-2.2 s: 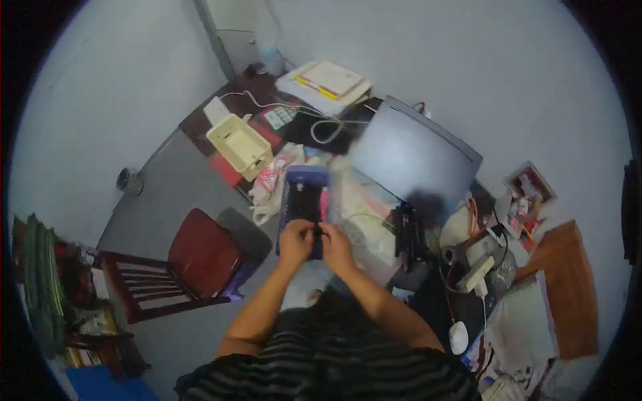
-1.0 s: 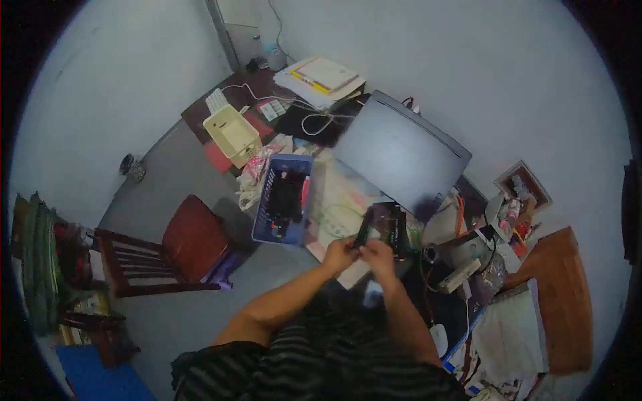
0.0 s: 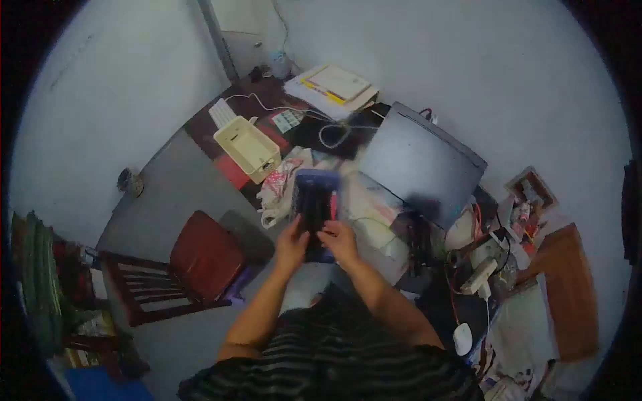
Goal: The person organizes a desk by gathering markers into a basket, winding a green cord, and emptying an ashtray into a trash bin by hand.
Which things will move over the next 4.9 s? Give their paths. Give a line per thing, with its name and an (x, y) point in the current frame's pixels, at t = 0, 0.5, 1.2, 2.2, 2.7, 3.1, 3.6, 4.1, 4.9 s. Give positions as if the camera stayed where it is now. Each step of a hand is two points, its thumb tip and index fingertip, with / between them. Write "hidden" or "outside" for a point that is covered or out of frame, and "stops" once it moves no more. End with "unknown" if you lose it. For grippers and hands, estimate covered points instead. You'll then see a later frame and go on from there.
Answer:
bunch of dark markers: hidden (422, 239) (419, 248) (393, 235) (315, 210) (313, 217) (313, 217) (313, 217) hidden
bunch of black markers: hidden hidden hidden (427, 243) (427, 243) (427, 243) (429, 241) (397, 258) (321, 231)
left hand: (306, 234)/(300, 215) (354, 246)/(359, 233) (410, 267)/(411, 257) (388, 267)/(387, 250) (311, 227)/(300, 208) (359, 242)/(365, 230) (405, 277)/(405, 263) (393, 279)/(392, 268) (314, 241)/(303, 225)
right hand: (318, 233)/(324, 224) (383, 239)/(389, 232) (418, 259)/(425, 251) (395, 256)/(396, 251) (330, 238)/(336, 228) (376, 243)/(380, 237) (417, 258)/(424, 253) (397, 275)/(402, 271) (329, 248)/(333, 236)

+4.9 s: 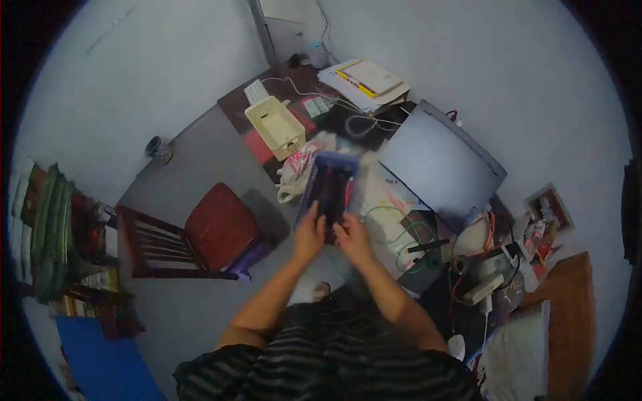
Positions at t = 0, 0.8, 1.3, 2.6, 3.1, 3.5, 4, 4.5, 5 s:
single black marker: (428, 246) (428, 246) (435, 246) (404, 238) (336, 203) hidden hidden hidden hidden
green cord: (411, 246) (411, 246) (419, 254) (413, 238) (383, 227) (385, 241) (394, 236) (382, 241) (353, 234)
left hand: (322, 218)/(314, 201) (390, 250)/(399, 240) (416, 261)/(422, 247) (396, 252)/(394, 254) (335, 216)/(335, 217) (382, 259)/(394, 224) (410, 249)/(415, 238) (417, 243)/(416, 243) (356, 230)/(361, 230)
right hand: (335, 227)/(341, 216) (393, 249)/(397, 243) (421, 269)/(442, 256) (421, 258)/(426, 255) (399, 245)/(403, 243) (392, 249)/(396, 241) (422, 250)/(430, 237) (400, 277)/(393, 266) (386, 288)/(385, 282)

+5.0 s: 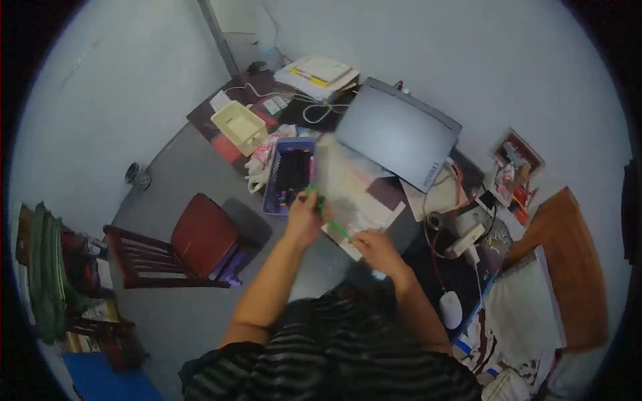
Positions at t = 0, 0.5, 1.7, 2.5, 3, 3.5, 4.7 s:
green cord: (323, 211) (257, 240) (218, 266) (213, 263) (228, 246) (232, 237) (222, 232)
left hand: (314, 191)/(320, 192) (239, 236)/(248, 240) (203, 239)/(216, 238) (217, 268)/(224, 247) (216, 250)/(228, 234) (222, 221)/(226, 217) (217, 240)/(210, 227)
right hand: (355, 243)/(354, 238) (276, 252)/(275, 251) (230, 266)/(228, 247) (210, 241)/(206, 244) (249, 231)/(253, 223) (232, 243)/(239, 240) (237, 238)/(240, 239)

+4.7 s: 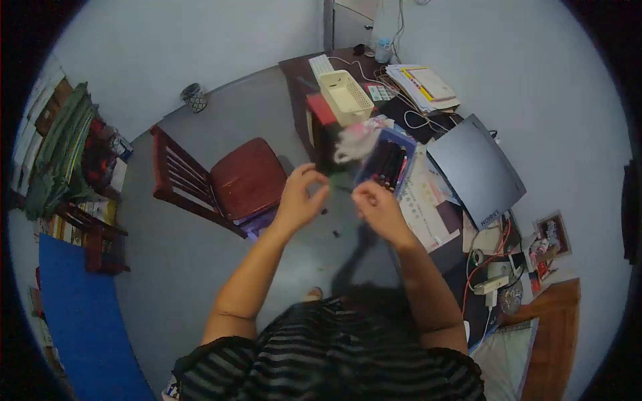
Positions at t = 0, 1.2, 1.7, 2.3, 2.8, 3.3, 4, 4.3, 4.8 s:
green cord: (338, 184) (363, 190) (363, 179) (353, 174) (348, 212) (366, 235) (365, 211) (366, 208) (353, 208)
left hand: (326, 190)/(323, 174) (349, 178)/(352, 185) (353, 182)/(359, 189) (359, 185)/(366, 195) (348, 196)/(346, 202) (357, 239)/(357, 247) (355, 212)/(350, 212) (363, 218)/(364, 225) (349, 196)/(355, 202)
right hand: (356, 198)/(356, 200) (383, 188)/(378, 191) (378, 192)/(373, 188) (372, 192)/(362, 181) (360, 229)/(357, 233) (368, 222)/(368, 220) (363, 228)/(362, 227) (364, 228)/(364, 224) (360, 233)/(363, 219)

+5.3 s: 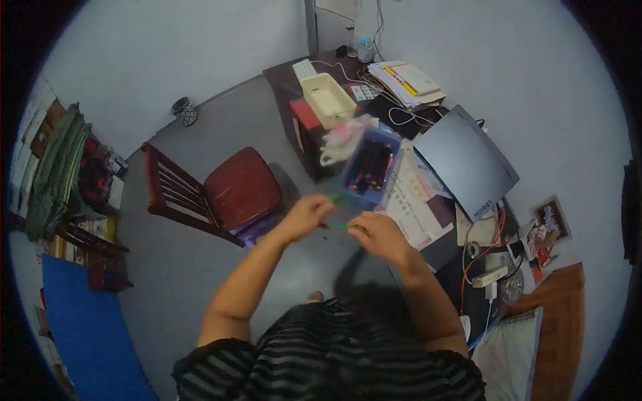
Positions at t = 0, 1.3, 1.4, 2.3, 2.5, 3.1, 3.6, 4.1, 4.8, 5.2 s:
green cord: (335, 211) (358, 243) (357, 232) (357, 240) (360, 232) (363, 228) (373, 238) (369, 233) (378, 242) (371, 238)
left hand: (332, 206)/(333, 214) (345, 243)/(344, 239) (346, 239)/(346, 236) (344, 242)/(346, 235) (349, 241)/(350, 236) (353, 237)/(354, 230) (364, 246)/(366, 241) (363, 238)/(360, 233) (372, 247)/(373, 246) (366, 248)/(362, 237)
right hand: (352, 232)/(352, 227) (357, 228)/(359, 226) (360, 225)/(360, 224) (358, 230)/(361, 228) (364, 225)/(363, 228) (363, 232)/(363, 234) (378, 226)/(374, 228) (376, 248)/(380, 245) (383, 239)/(380, 240) (376, 254)/(377, 251)

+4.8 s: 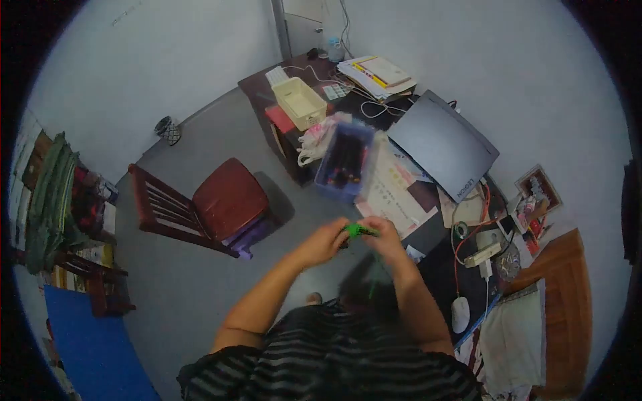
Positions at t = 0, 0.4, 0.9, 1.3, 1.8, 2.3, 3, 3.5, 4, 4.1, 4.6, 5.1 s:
green cord: (355, 230) (346, 226) (344, 223) (347, 241) (346, 214) (353, 242) (355, 239) (354, 241) (345, 232) (352, 242) (348, 220) (356, 213)
left hand: (348, 235)/(349, 234) (343, 237)/(338, 227) (337, 229)/(335, 226) (338, 244)/(342, 238) (341, 222)/(335, 217) (343, 244)/(342, 238) (348, 238)/(349, 230) (347, 242)/(347, 235) (341, 236)/(341, 230) (344, 241)/(345, 234) (342, 224)/(339, 222) (345, 230)/(349, 217)
right hand: (360, 227)/(358, 228) (353, 241)/(354, 239) (355, 236)/(357, 235) (352, 237)/(354, 234) (350, 232)/(351, 231) (352, 227)/(355, 223) (356, 224)/(360, 222) (356, 231)/(356, 227) (353, 235)/(353, 232) (356, 231)/(356, 227) (350, 231)/(346, 232) (355, 221)/(350, 224)

